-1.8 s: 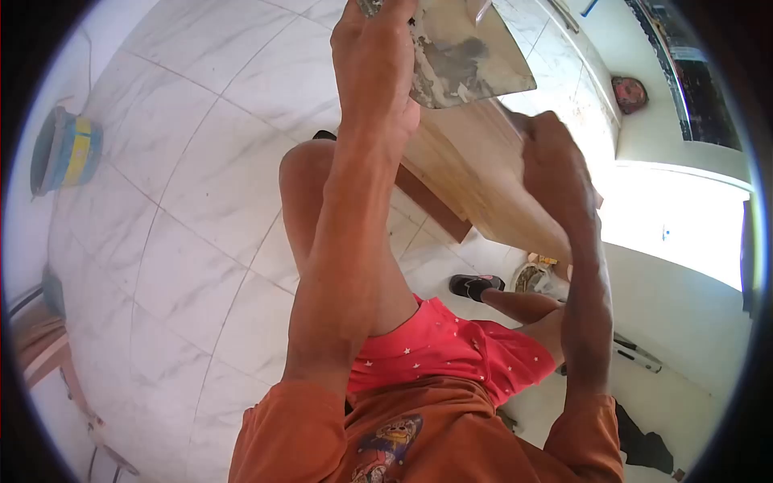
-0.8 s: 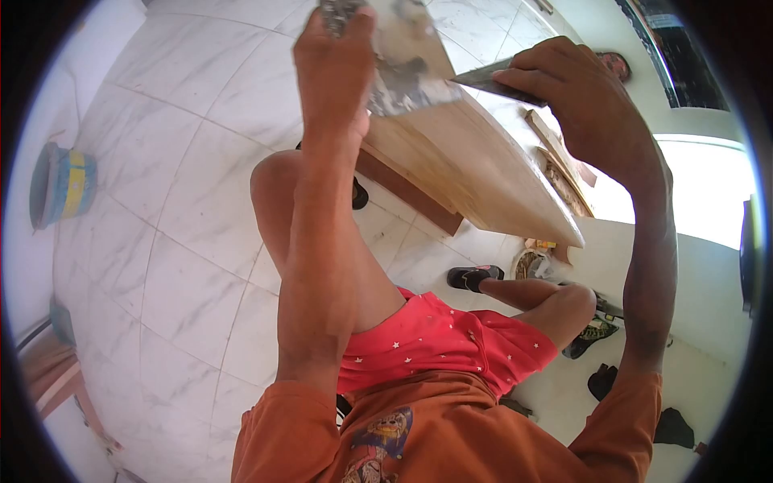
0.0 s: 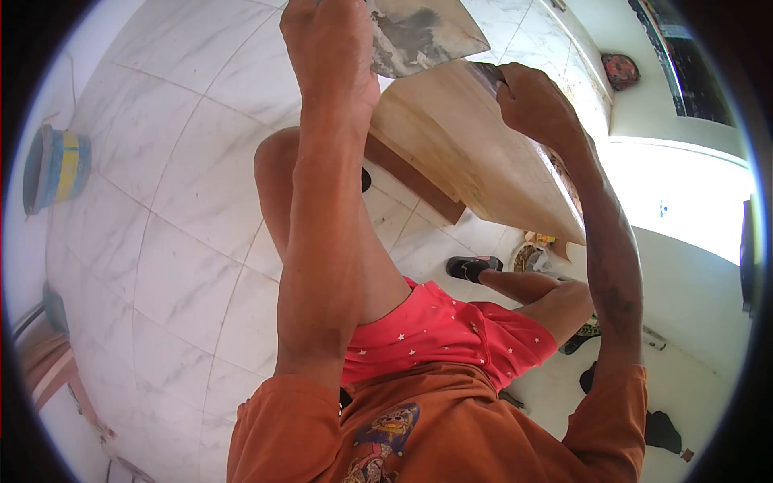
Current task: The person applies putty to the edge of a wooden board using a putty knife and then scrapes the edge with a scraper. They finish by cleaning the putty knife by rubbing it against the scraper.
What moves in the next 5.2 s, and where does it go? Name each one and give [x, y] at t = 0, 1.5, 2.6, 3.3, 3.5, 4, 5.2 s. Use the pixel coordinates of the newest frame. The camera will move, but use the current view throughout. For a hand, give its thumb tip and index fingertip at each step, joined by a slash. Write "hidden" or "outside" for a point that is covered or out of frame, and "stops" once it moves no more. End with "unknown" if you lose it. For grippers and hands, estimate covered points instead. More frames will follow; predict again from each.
putty-smeared wide metal blade: [414, 19] [397, 14] [388, 7] [390, 7] [394, 7] [396, 11] [401, 12]
dark rectangular metal scraper: [489, 74] [460, 53] [458, 49] [460, 50] [460, 47] [458, 50] [474, 41]
right hand: [503, 86]/[506, 86] [472, 63]/[477, 60] [474, 58]/[472, 55] [474, 67]/[468, 58] [475, 62]/[468, 48] [474, 71]/[472, 60] [480, 42]/[493, 45]

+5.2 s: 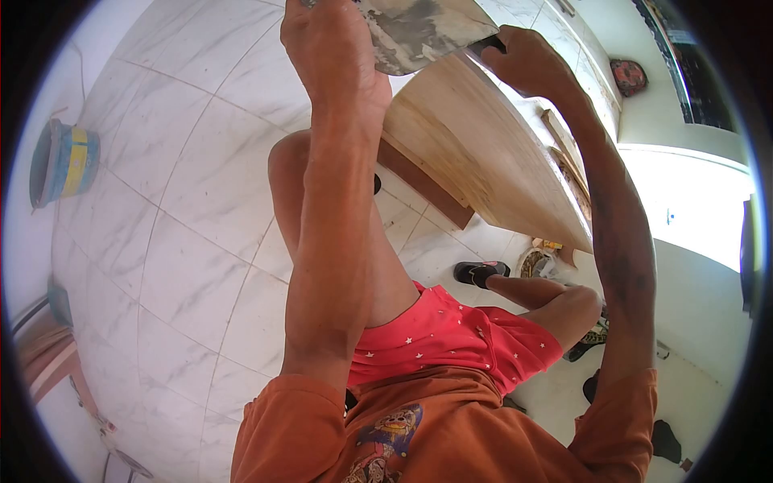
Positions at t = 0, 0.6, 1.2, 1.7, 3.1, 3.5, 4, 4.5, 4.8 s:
putty-smeared wide metal blade: [417, 19] [416, 19] [408, 16] [406, 14] [423, 16] [467, 37] [505, 63] [517, 73] [538, 91]
dark rectangular metal scraper: [486, 48] [458, 65] [447, 65] [455, 69] [531, 115] [572, 190] [597, 230] [592, 237] [602, 245]
left hand: outside outside outside outside outside [470, 1]/outside [518, 35]/[498, 21] [531, 48]/[515, 36] [553, 72]/[541, 58]
right hand: [492, 49]/[504, 52] [472, 87]/[471, 76] [456, 72]/[455, 68] [474, 87]/[468, 68] [544, 138]/[524, 116] [574, 215]/[568, 189] [596, 254]/[598, 227] [591, 260]/[590, 236] [598, 266]/[602, 243]

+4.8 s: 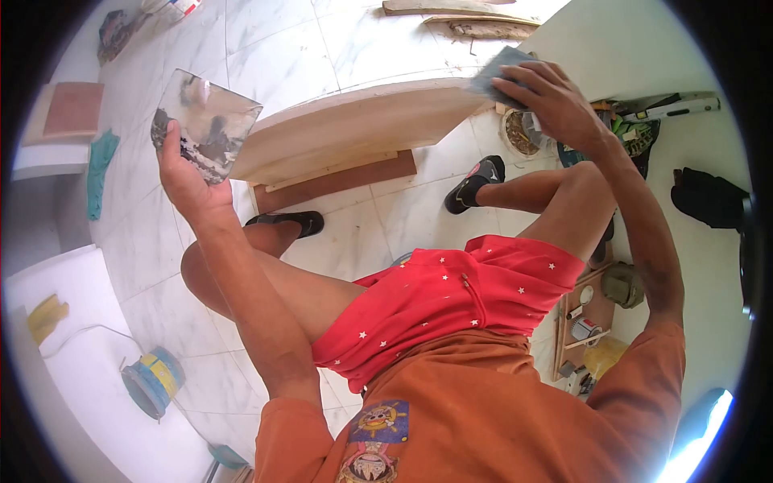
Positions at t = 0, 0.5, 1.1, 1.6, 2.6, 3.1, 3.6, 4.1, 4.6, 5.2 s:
putty-smeared wide metal blade: [208, 123] [212, 115] [195, 127] [183, 138] [192, 135] [226, 130] [194, 155] [154, 196] [149, 219] [150, 216]
dark rectangular metal scraper: [507, 77] [435, 77] [492, 70] [341, 78] [474, 60] [288, 87] [268, 107] [250, 116] [247, 131] [251, 130]
left hand: [174, 123]/[178, 106] [179, 111]/[184, 96] [161, 128]/[165, 111] [149, 145]/[152, 129] [159, 137]/[158, 123] [195, 117]/[196, 105] [157, 149]/[161, 141] [114, 212]/[112, 199] [100, 236]/[99, 216] [105, 232]/[106, 212]
right hand: [534, 104]/[500, 79] [462, 98]/[425, 85] [525, 92]/[489, 69] [365, 88]/[332, 87] [508, 77]/[471, 51] [333, 93]/[285, 83] [298, 87]/[270, 101] [263, 112]/[271, 103] [259, 128]/[260, 121] [265, 130]/[266, 124]

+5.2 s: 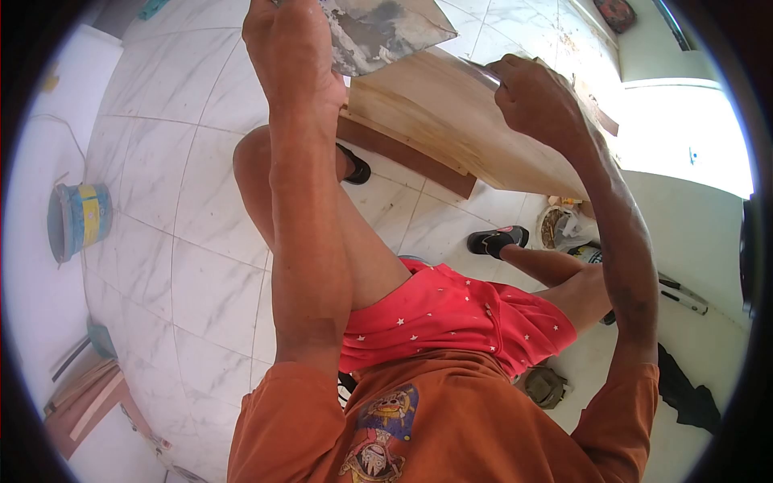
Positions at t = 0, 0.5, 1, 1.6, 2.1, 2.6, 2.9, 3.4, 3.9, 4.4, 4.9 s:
dark rectangular metal scraper: [486, 72] [491, 72] [501, 75] [521, 71] [518, 66] [494, 68] [474, 68] [478, 61] [503, 77] [542, 101] [475, 51]
right hand: [504, 88]/[497, 81] [508, 87]/[500, 78] [526, 91]/[512, 80] [521, 48]/[521, 50] [514, 41]/[517, 44] [515, 82]/[501, 69] [502, 85]/[490, 72] [508, 75]/[485, 57] [523, 96]/[494, 75] [557, 125]/[539, 98] [495, 68]/[467, 51]

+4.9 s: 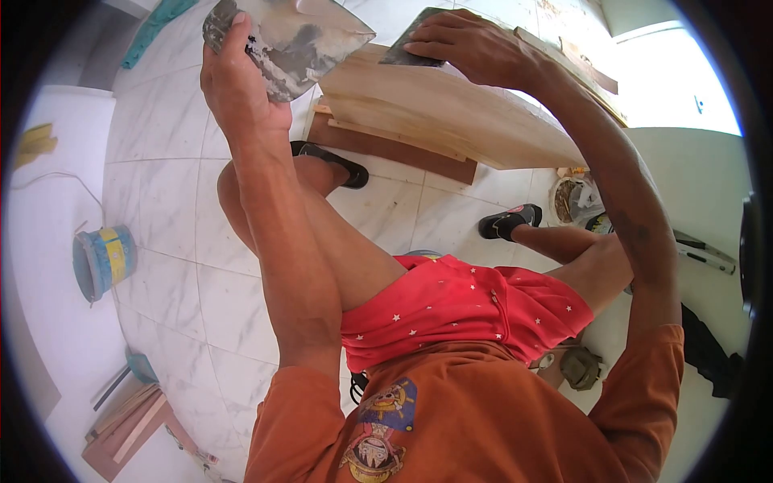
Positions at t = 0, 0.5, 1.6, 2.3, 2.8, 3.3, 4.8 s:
putty-smeared wide metal blade: [295, 39] [307, 34] [318, 31] [385, 37] [503, 100] [405, 41] [351, 13]
dark rectangular metal scraper: [418, 39] [503, 76] [457, 54] [574, 115] [600, 132] [568, 112] [448, 40]
left hand: [242, 16]/[245, 6] [259, 12]/[256, 2] [275, 5]/outside [355, 7]/outside [492, 69]/[501, 68] [381, 7]/[399, 13] outside
right hand: [444, 49]/[409, 41] [530, 95]/[493, 79] [478, 74]/[446, 60] [588, 140]/[574, 116] [605, 174]/[614, 128] [589, 150]/[574, 110] [471, 48]/[443, 39]

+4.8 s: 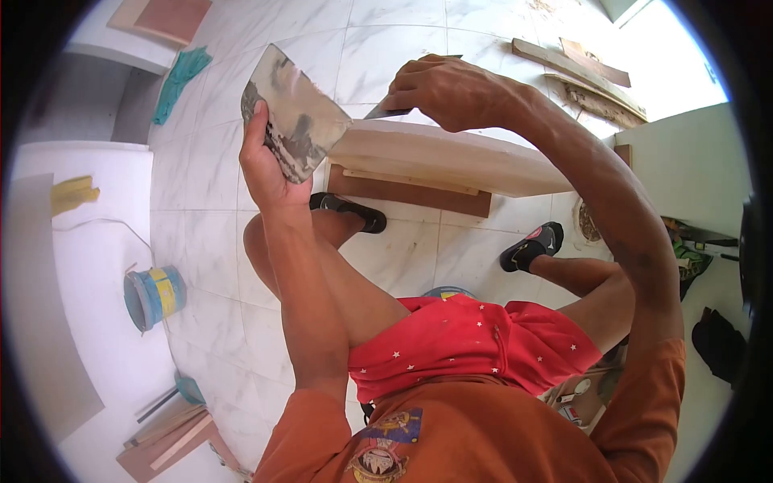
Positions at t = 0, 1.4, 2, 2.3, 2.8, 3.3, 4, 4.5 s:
putty-smeared wide metal blade: [294, 112] [288, 126] [285, 125] [356, 124] [562, 209] [644, 273] [653, 280] [642, 275]
dark rectangular metal scraper: [396, 103] [412, 97] [435, 112] [535, 141] [642, 301] [617, 329] [626, 325] [628, 322]
left hand: [258, 104]/[270, 88] [247, 118]/[259, 97] [241, 119]/[254, 98] [320, 111]/[333, 91] [561, 176]/[556, 151] [638, 283]/[635, 248] [655, 294]/[656, 239] [637, 289]/[637, 256]
right hand: [421, 104]/[391, 103] [431, 117]/[395, 112] [454, 131]/[420, 127] [557, 170]/[538, 137] [640, 318]/[651, 293] [621, 332]/[626, 316] [633, 327]/[633, 313] [636, 320]/[635, 310]

